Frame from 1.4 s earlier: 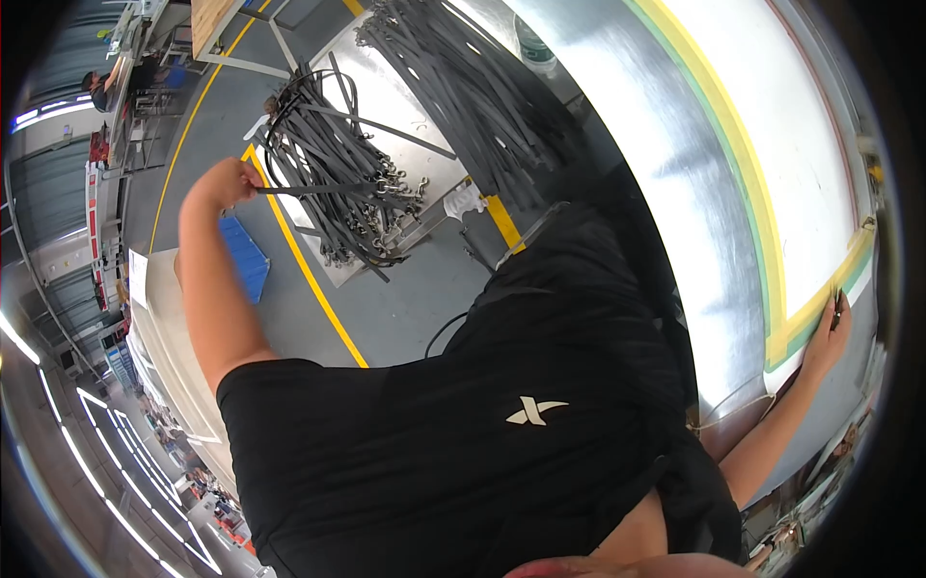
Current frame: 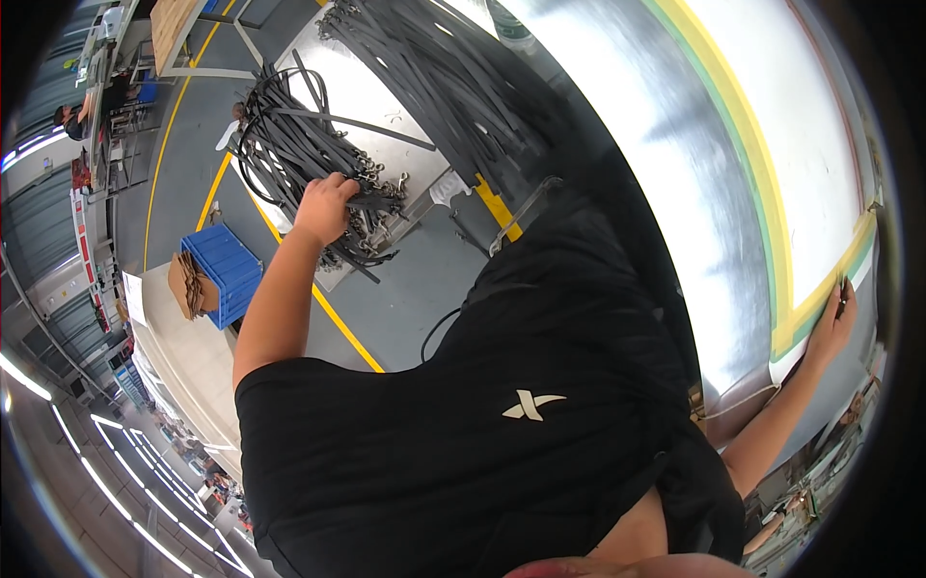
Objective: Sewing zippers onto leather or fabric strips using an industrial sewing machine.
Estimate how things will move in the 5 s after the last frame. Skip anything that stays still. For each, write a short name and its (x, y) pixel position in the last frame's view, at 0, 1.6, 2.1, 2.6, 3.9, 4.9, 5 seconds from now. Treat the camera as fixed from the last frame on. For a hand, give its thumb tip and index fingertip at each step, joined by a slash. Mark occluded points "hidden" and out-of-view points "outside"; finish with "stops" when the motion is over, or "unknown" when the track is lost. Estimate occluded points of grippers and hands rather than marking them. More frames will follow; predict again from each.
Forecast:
bunch of black straps with clasps: (308, 152) hidden hidden hidden (791, 178) stops
single black strap: hidden hidden hidden hidden (440, 122) (679, 154) (707, 183)
black thread snips on a string: (842, 299) (838, 292) hidden (841, 345) (816, 374) (800, 389) (800, 385)
right hand: (839, 288)/(848, 279) (835, 268)/(839, 260) unknown

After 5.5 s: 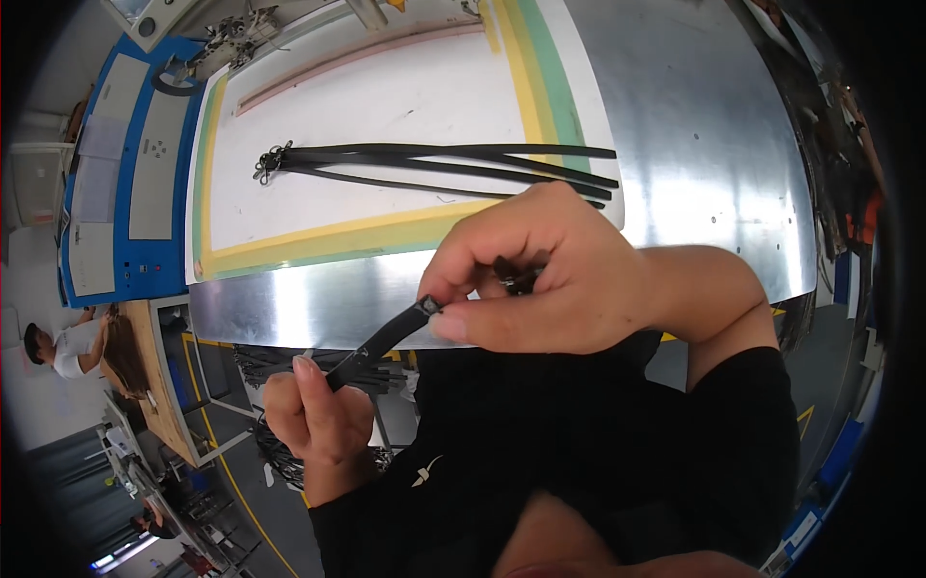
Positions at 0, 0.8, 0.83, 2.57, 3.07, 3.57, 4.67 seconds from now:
single black strap: (373, 347) (382, 351) (382, 352) (196, 440) (295, 408) (370, 376) (370, 376)
black thread snips on a string: (515, 275) (523, 264) (525, 262) (533, 166) hidden hidden (417, 277)
left hand: (308, 386)/(290, 352) (312, 384)/(297, 352) (312, 384)/(297, 351) (201, 449)/(193, 444) (349, 421)/(334, 411) (353, 416)/(349, 422) (345, 409)/(340, 416)
right hand: (448, 335)/(440, 311) (468, 300)/(444, 308) (469, 298)/(444, 308) (505, 181)/(510, 193) (684, 441)/(641, 445) unknown

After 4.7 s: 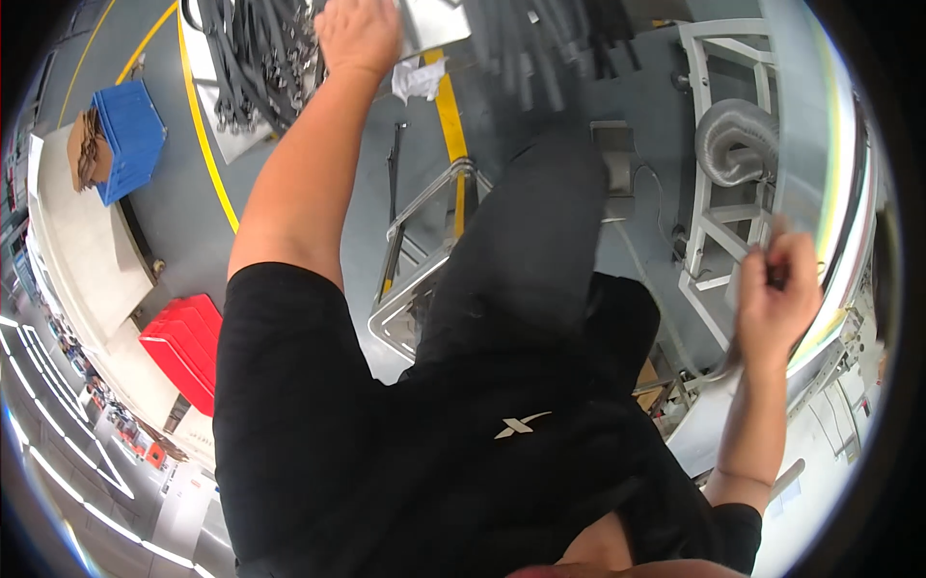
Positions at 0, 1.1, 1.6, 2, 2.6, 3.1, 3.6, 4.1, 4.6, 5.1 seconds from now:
pair of black straps with clasps: hidden hidden hidden hidden hidden (461, 154) hidden (862, 335) hidden hidden
black thread snips on a string: (778, 273) hidden hidden hidden hidden (798, 127) hidden hidden hidden hidden
left hand: outside (420, 188)/(412, 181) (421, 186)/(413, 185) (420, 147)/(417, 141) (426, 144)/(425, 139) (448, 167)/(456, 134) unknown

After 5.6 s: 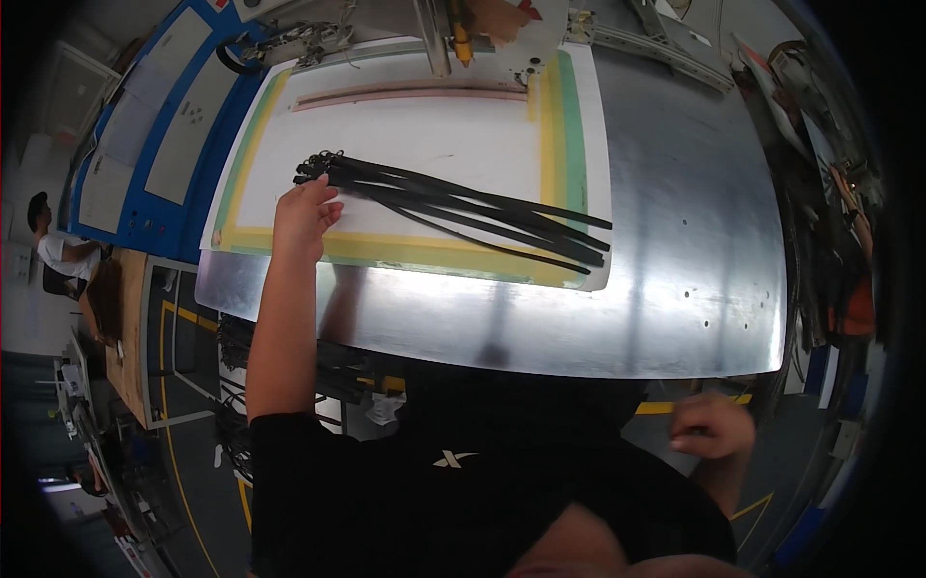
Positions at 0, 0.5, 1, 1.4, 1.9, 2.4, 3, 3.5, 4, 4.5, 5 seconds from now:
bunch of black straps with clasps: (456, 202) (468, 205) (519, 201) (550, 221) (570, 215) (529, 196) stops
pair of black straps with clasps: (441, 188) (470, 197) (518, 201) (548, 218) (564, 209) hidden hidden hidden hidden hidden hidden
black strap with metal clasp: hidden hidden hidden hidden hidden (471, 207) (522, 107) (555, 113) (541, 101) stops
black thread snips on a string: hidden hidden hidden hidden (494, 259) (489, 218) (483, 162) (479, 131) (480, 113) (465, 122) (462, 123)
left hand: (317, 176)/(317, 183) (406, 212)/(398, 170) (453, 208)/(441, 177) (439, 204)/(449, 174) (448, 221)/(457, 199) (453, 221)/(468, 203) (434, 122)/(428, 130) (431, 123)/(428, 106) (421, 127)/(418, 101) (422, 129)/(428, 104) (419, 130)/(428, 105)
right hand: (672, 441)/(680, 432) (753, 248)/(769, 213) (647, 258)/(646, 228) (688, 246)/(682, 225) (506, 265)/(511, 239) (475, 222)/(484, 204) (630, 118)/(627, 94) (489, 134)/(472, 118) (482, 110)/(462, 105) (471, 112)/(456, 111) (469, 113)/(453, 115)

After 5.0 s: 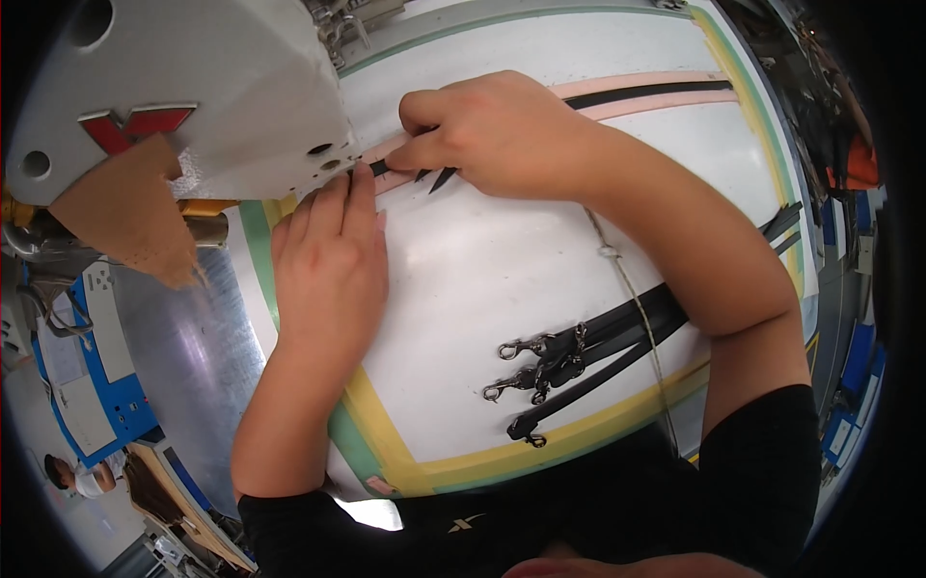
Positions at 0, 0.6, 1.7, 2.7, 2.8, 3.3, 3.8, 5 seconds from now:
black strap with metal clasp: (579, 101) (572, 104) (548, 99) (528, 106) (520, 107) (535, 105) stops
black thread snips on a string: (438, 178) (429, 180) hidden (693, 100) (596, 130) (434, 214) (431, 209) (430, 219)
left hand: (370, 221)/(362, 168) (365, 219)/(360, 169) (357, 214)/(357, 161) (397, 208)/(364, 149) (392, 212)/(358, 155) (387, 230)/(352, 190) (381, 237)/(342, 197) (395, 232)/(350, 169)
right hand: (444, 154)/(415, 166) (433, 159)/(404, 167) (687, 86)/(711, 67) (684, 102)/(677, 90) (590, 129)/(580, 109) (454, 199)/(419, 175) (452, 190)/(426, 175) (454, 198)/(432, 182)

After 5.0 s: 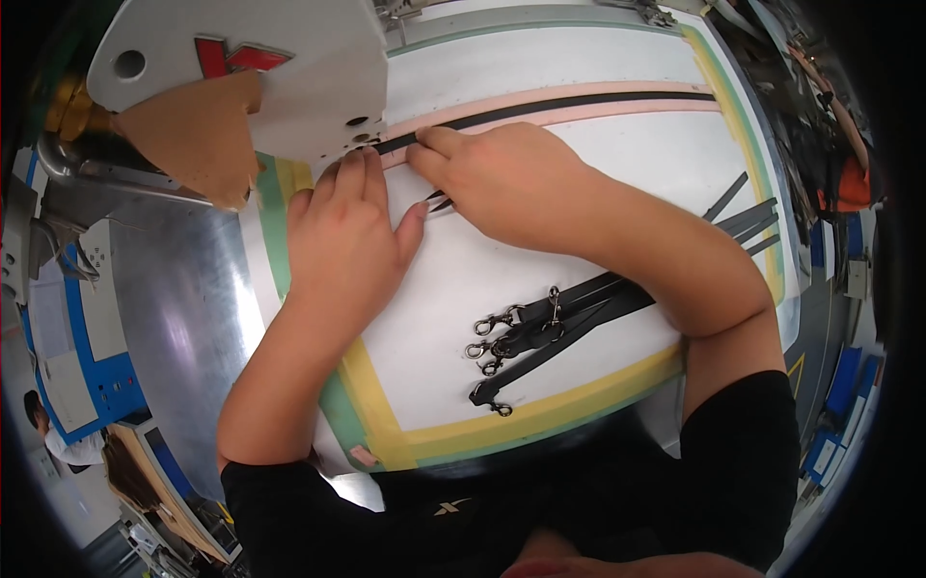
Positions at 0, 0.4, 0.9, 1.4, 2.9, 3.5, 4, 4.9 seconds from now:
black strap with metal clasp: (543, 105) (543, 103) (540, 101) (558, 100) (536, 98) (541, 96) (552, 92) (576, 99)
black thread snips on a string: (440, 201) (439, 200) (435, 198) (437, 190) (588, 127) (569, 135) (633, 121) (646, 128)
left hand: (406, 212)/(371, 151) (410, 210)/(369, 151) (405, 210)/(368, 148) (417, 203)/(384, 144) (468, 169)/(438, 119) (545, 161)/(509, 102) (541, 160)/(503, 100) (591, 159)/(558, 100)
right hand: (463, 183)/(444, 168) (463, 182)/(443, 166) (457, 182)/(438, 165) (456, 177)/(433, 156) (615, 126)/(583, 96) (598, 132)/(574, 105) (655, 121)/(631, 100) (668, 125)/(642, 99)

